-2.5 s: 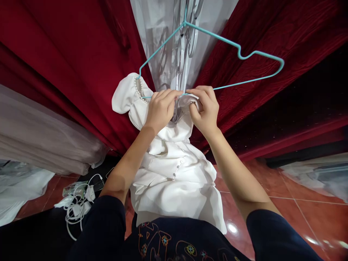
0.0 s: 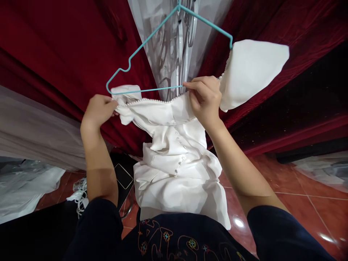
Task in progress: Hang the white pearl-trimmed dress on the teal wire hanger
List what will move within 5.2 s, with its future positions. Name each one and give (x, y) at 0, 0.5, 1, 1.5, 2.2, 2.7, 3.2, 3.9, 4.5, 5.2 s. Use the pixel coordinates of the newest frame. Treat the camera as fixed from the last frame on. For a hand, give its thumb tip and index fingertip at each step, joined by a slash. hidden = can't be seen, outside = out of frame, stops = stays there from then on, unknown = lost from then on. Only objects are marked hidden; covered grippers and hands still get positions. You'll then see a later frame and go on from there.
teal wire hanger: (178, 51) (174, 54) (177, 53) (178, 52) (190, 52) (182, 56) (187, 55) (190, 53) (192, 53) (186, 53)
left hand: (128, 100)/(129, 111) (148, 86)/(151, 89) (153, 91)/(157, 93) (151, 92)/(154, 95) (153, 98)/(162, 99) (148, 113)/(151, 108) (103, 66)/(103, 67) (167, 94)/(177, 93) (162, 97)/(177, 92) (160, 97)/(174, 92)
right hand: (190, 92)/(180, 89) (189, 99)/(177, 89) (226, 64)/(238, 43) (275, 49)/(266, 39) (205, 95)/(200, 79) (196, 90)/(191, 91) (196, 88)/(194, 95) (197, 92)/(195, 90) (290, 48)/(289, 43) (212, 72)/(217, 53)

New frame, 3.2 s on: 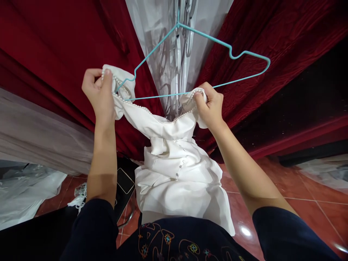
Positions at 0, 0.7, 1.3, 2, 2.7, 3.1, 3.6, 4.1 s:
left hand: (107, 74)/(107, 75) (167, 99)/(177, 97) (163, 102)/(177, 97) (161, 101)/(174, 97) (141, 70)/(125, 42) (136, 85)/(143, 77) (124, 116)/(132, 114) (153, 101)/(162, 98)
right hand: (196, 93)/(194, 99) (197, 97)/(194, 95) (284, 55)/(282, 50) (210, 78)/(214, 61) (184, 102)/(178, 98) (181, 96)/(182, 96) (177, 94)/(179, 96) (183, 100)/(181, 100)

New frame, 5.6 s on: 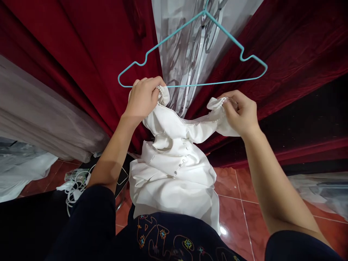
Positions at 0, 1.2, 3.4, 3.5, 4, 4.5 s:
teal wire hanger: (198, 54) (207, 55) (204, 54) (199, 54) (197, 55) (201, 56)
left hand: (156, 89)/(165, 89) (107, 75)/(104, 83) (170, 96)/(184, 96) (170, 95)/(183, 95) (172, 96)/(182, 95) (168, 82)/(177, 73)
right hand: (224, 102)/(219, 100) (212, 90)/(205, 89) (275, 53)/(314, 14) (260, 53)/(291, 23) (191, 100)/(189, 93) (187, 93)/(190, 94)

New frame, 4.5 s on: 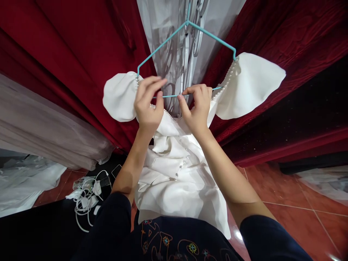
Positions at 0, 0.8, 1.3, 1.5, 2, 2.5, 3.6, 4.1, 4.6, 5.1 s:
teal wire hanger: (188, 62) (188, 61) (188, 62) (187, 61) (184, 61) (186, 62) (197, 63) (197, 63) (199, 61) (196, 61)
left hand: (159, 89)/(167, 80) (131, 94)/(128, 96) (155, 101)/(165, 91) (160, 102)/(172, 95) (157, 103)/(168, 98) (156, 104)/(169, 99) (164, 107)/(177, 100) (109, 92)/(105, 99) (147, 73)/(148, 73) (169, 99)/(181, 99)
right hand: (180, 97)/(183, 97) (181, 94)/(184, 95) (180, 96)/(182, 96) (185, 98)/(182, 98) (222, 81)/(231, 68) (257, 54)/(254, 55) (196, 92)/(202, 99) (194, 87)/(204, 96) (194, 89)/(203, 97) (195, 92)/(199, 96)

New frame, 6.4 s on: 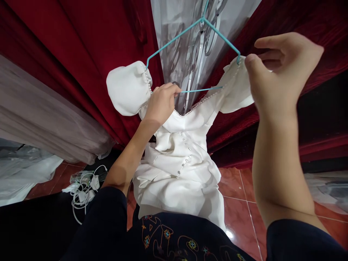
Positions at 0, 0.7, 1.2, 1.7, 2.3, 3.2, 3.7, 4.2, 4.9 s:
teal wire hanger: (198, 58) (201, 58) (202, 58) (198, 58) (195, 57) (204, 59) (206, 58) (206, 57) (211, 58)
left hand: (169, 95)/(181, 97) (153, 68)/(155, 57) (127, 88)/(130, 85) (166, 96)/(178, 91) (163, 94)/(174, 91) (170, 103)/(179, 94) (122, 89)/(119, 90) (150, 56)/(140, 62) (179, 94)/(189, 94)
right hand: (243, 64)/(243, 53) (192, 98)/(187, 95) (199, 93)/(193, 92) (197, 100)/(187, 92) (254, 66)/(250, 55) (206, 94)/(200, 89) (210, 93)/(203, 86) (205, 95)/(198, 89) (210, 99)/(204, 88)

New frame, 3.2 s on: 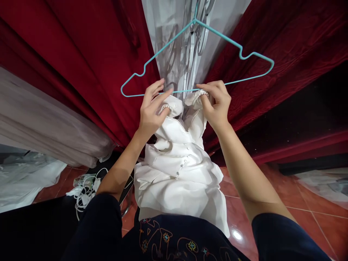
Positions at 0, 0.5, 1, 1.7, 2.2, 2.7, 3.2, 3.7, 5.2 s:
left hand: (165, 104)/(173, 95) (118, 93)/(115, 94) (142, 60)/(133, 66) (174, 95)/(184, 94) (168, 96)/(181, 95) (167, 97)/(178, 94) (170, 94)/(179, 90) (126, 63)/(135, 64) (156, 99)/(167, 96)
right hand: (200, 94)/(194, 89) (205, 93)/(197, 86) (200, 95)/(192, 89) (205, 99)/(198, 88) (292, 68)/(299, 56) (229, 57)/(230, 47) (186, 99)/(181, 93) (193, 97)/(185, 94) (282, 65)/(279, 65)

